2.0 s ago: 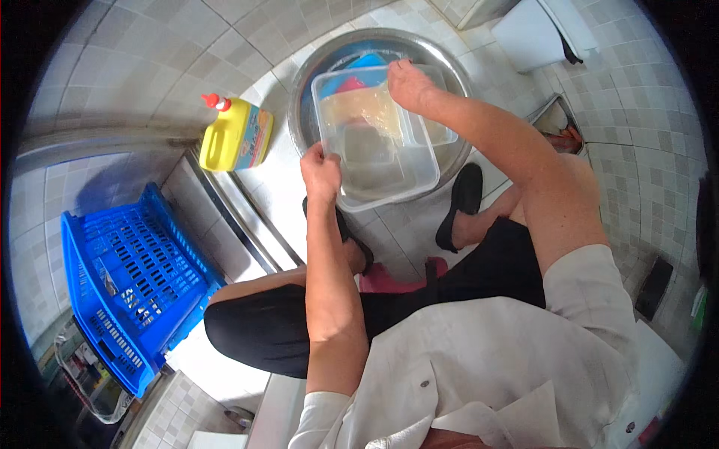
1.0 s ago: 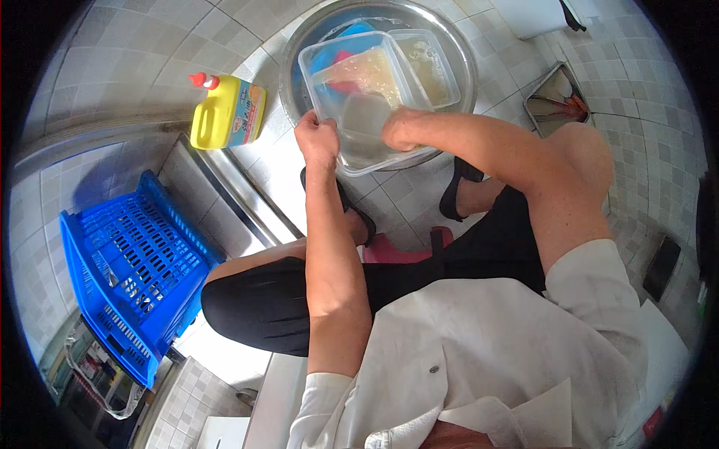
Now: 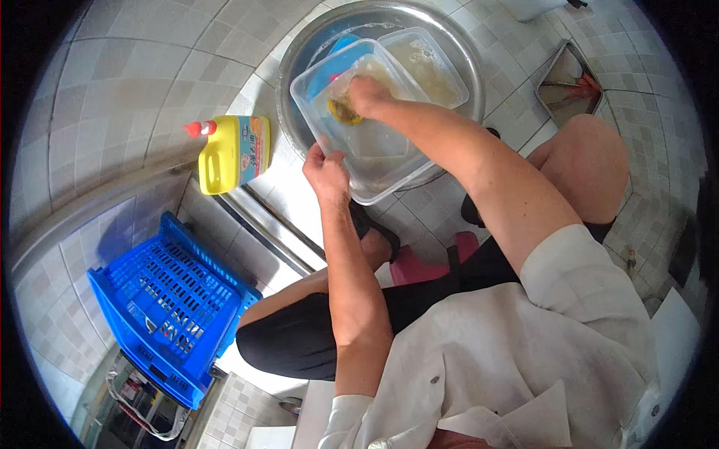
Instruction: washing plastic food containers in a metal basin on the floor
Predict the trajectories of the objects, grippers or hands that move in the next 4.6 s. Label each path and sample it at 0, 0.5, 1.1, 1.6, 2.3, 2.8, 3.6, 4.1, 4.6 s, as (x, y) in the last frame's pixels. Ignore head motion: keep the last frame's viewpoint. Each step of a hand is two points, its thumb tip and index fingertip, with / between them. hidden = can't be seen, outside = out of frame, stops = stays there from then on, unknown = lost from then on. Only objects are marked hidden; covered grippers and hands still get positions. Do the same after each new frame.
large clear plastic container: (365, 121) (361, 117) (364, 98) (388, 78) (527, 42) (585, 179) (570, 208) (601, 238) (577, 77)
yellow scrubbing sponge: (344, 110) (340, 138) (382, 131) (452, 61) (594, 62) (616, 208) (620, 206) (622, 205) (633, 91)
small clear plastic container: hidden hidden hidden hidden hidden hidden (390, 123) (382, 128) (377, 132)
left hand: (339, 149)/(334, 135) (336, 155)/(330, 137) (335, 142)/(330, 124) (353, 123)/(349, 106) (457, 95)/(442, 76) (406, 102)/(410, 98) (408, 124)/(402, 119) (403, 128)/(393, 123) (391, 131)/(372, 125)
right hand: (356, 95)/(357, 94) (335, 131)/(335, 130) (386, 129)/(384, 116) (455, 72)/(467, 56) (591, 65)/(591, 64) (613, 210)/(614, 209) (600, 231)/(601, 229) (629, 216)/(629, 213) (639, 99)/(633, 75)

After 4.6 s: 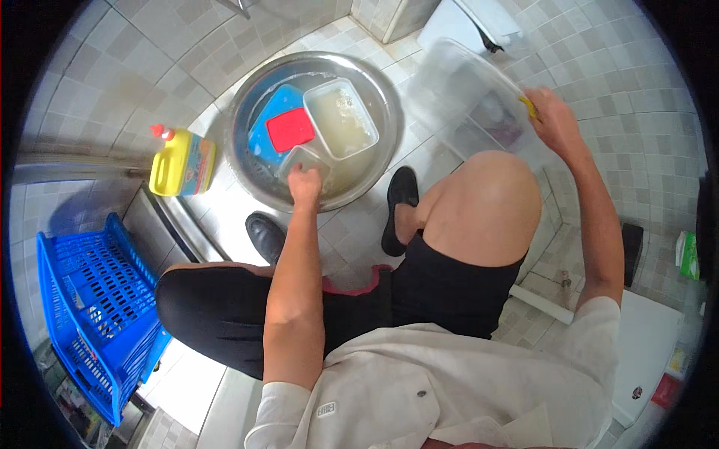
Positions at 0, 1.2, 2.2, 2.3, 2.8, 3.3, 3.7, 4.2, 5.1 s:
large clear plastic container: (474, 107) (307, 104) (276, 120) (273, 119) (279, 115) (280, 128) (276, 118) (290, 123) (278, 116)
yellow scrubbing sponge: (528, 107) (394, 98) (354, 136) (350, 122) (344, 154) (354, 122) (357, 117) (349, 117) (352, 147)
left hand: (315, 167)/(301, 163) (287, 131)/(274, 121) (265, 146)/(262, 149) (271, 148)/(261, 147) (286, 157)/(271, 144) (288, 167)/(284, 162) (287, 161)/(287, 159) (301, 165)/(299, 164) (278, 158)/(277, 152)
right hand: (536, 112)/(528, 92) (380, 78)/(381, 89) (360, 113)/(348, 125) (362, 106)/(346, 117) (335, 148)/(343, 145) (338, 123)/(341, 123) (358, 110)/(349, 106) (345, 116)/(346, 118) (351, 152)/(348, 147)

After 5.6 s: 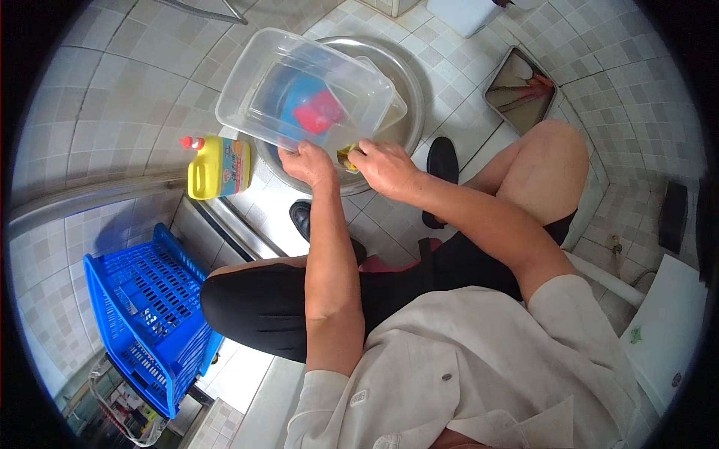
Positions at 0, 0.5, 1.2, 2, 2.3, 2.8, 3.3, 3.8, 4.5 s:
large clear plastic container: (306, 99) (314, 98) (351, 111) (353, 113) (343, 102) (339, 97) (385, 79) (424, 79) (430, 73)
yellow scrubbing sponge: (348, 158) (387, 107) (381, 36) (360, 45) (379, 36) (375, 61) (397, 39) (447, 46) (457, 43)
small clear plastic container: (341, 145) (341, 145) (341, 145) (341, 145) (341, 145) (341, 145) (341, 145) (352, 148) (329, 112)
left hand: (300, 143)/(290, 132) (299, 142)/(295, 130) (311, 144)/(308, 119) (305, 139)/(303, 114) (303, 131)/(297, 110) (321, 125)/(293, 114) (396, 121)/(380, 109) (342, 143)/(334, 151) (306, 121)/(308, 123)
right hand: (363, 164)/(357, 158) (392, 110)/(398, 105) (389, 30)/(395, 21) (377, 40)/(375, 31) (388, 56)/(397, 50) (388, 79)/(397, 73) (413, 54)/(421, 44) (464, 59)/(472, 57) (475, 57)/(480, 51)

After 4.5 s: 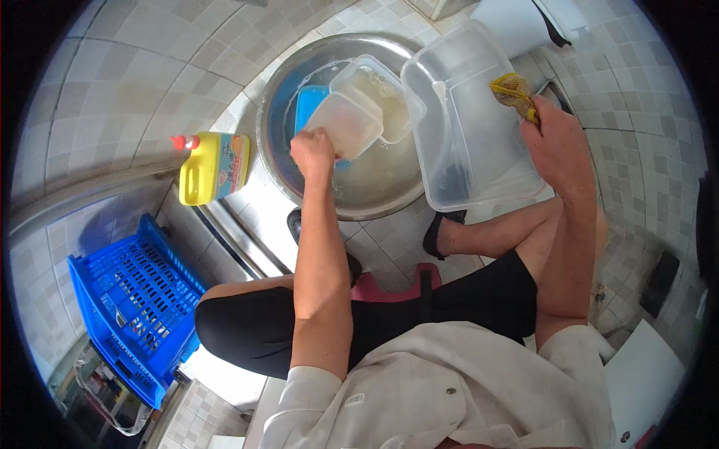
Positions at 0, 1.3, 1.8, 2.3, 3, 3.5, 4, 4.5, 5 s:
large clear plastic container: (474, 119) (399, 191) (370, 153) (372, 114) (359, 116) (330, 129) (356, 134) (364, 136) (374, 135)
yellow scrubbing sponge: (513, 94) (404, 126) (309, 83) (337, 137) (386, 118) (356, 130) (354, 123) (358, 100) (299, 153)
left hand: (317, 131)/(318, 131) (337, 132)/(342, 138) (328, 148)/(324, 155) (355, 167)/(353, 165) (307, 154)/(299, 155) (263, 157)/(259, 152) (313, 180)/(305, 166) (318, 182)/(311, 164) (324, 183)/(318, 165)
right hand: (530, 119)/(534, 109) (425, 134)/(435, 126) (333, 89)/(349, 85) (342, 142)/(323, 127) (397, 122)/(398, 120) (369, 138)/(369, 131) (365, 109)/(369, 100) (365, 95)/(371, 90) (293, 145)/(297, 145)

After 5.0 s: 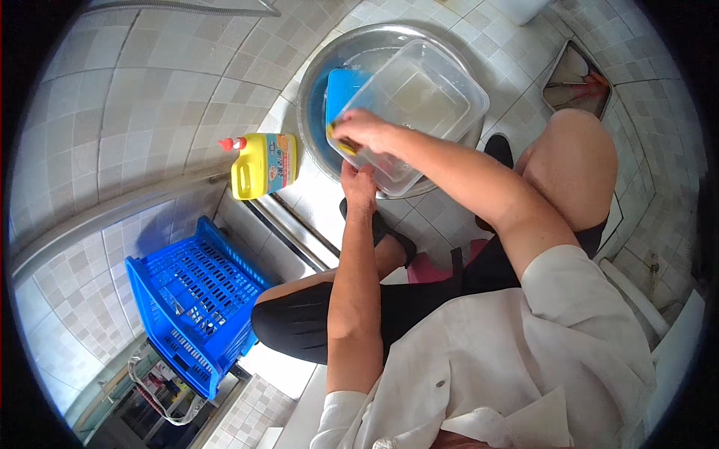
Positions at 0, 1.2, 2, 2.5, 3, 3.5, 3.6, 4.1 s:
large clear plastic container: (411, 114) (398, 124) (372, 99) (366, 110) (366, 117) (341, 129) (336, 132) (346, 131)
yellow scrubbing sponge: (343, 139) (414, 55) (421, 130) (437, 116) (438, 121) (376, 91) (354, 99) (322, 112)
left hand: (371, 165)/(363, 149) (346, 153)/(337, 145) (382, 149)/(368, 144) (416, 156)/(405, 155) (375, 140)/(380, 151) (317, 130)/(332, 149) (302, 135)/(323, 153) (273, 170)/(305, 185)
right hand: (336, 132)/(339, 132) (416, 66)/(426, 57) (411, 140)/(423, 129) (416, 95)/(421, 100) (435, 140)/(435, 138) (381, 114)/(373, 112) (363, 126)/(355, 105) (321, 153)/(325, 112)

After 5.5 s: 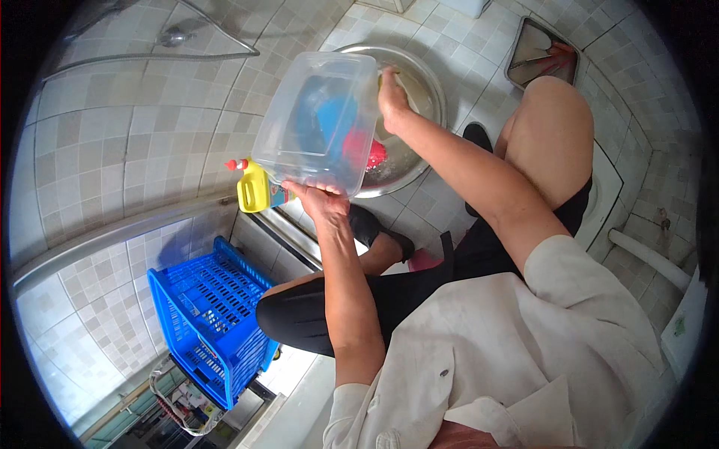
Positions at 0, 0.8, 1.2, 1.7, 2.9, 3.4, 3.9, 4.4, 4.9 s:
large clear plastic container: (318, 123) (323, 133) (333, 131) (348, 146) (316, 139) (312, 149) (319, 132) (315, 139) (322, 143)
yellow scrubbing sponge: (380, 81) (391, 96) (387, 83) (382, 65) (299, 136) (330, 173) (390, 102) (295, 143) (349, 67)
left hand: (279, 181)/(309, 159) (289, 176)/(314, 158) (259, 183)/(280, 167) (293, 176)/(302, 192) (289, 145)/(306, 131) (262, 177)/(273, 157) (265, 182)/(278, 172) (271, 168)/(289, 163) (255, 172)/(275, 168)
right hand: (390, 69)/(375, 89) (386, 93)/(384, 102) (391, 81)/(381, 91) (378, 61)/(376, 73) (322, 163)/(301, 142) (335, 199)/(335, 169) (388, 80)/(379, 93) (306, 174)/(302, 146) (340, 90)/(340, 79)

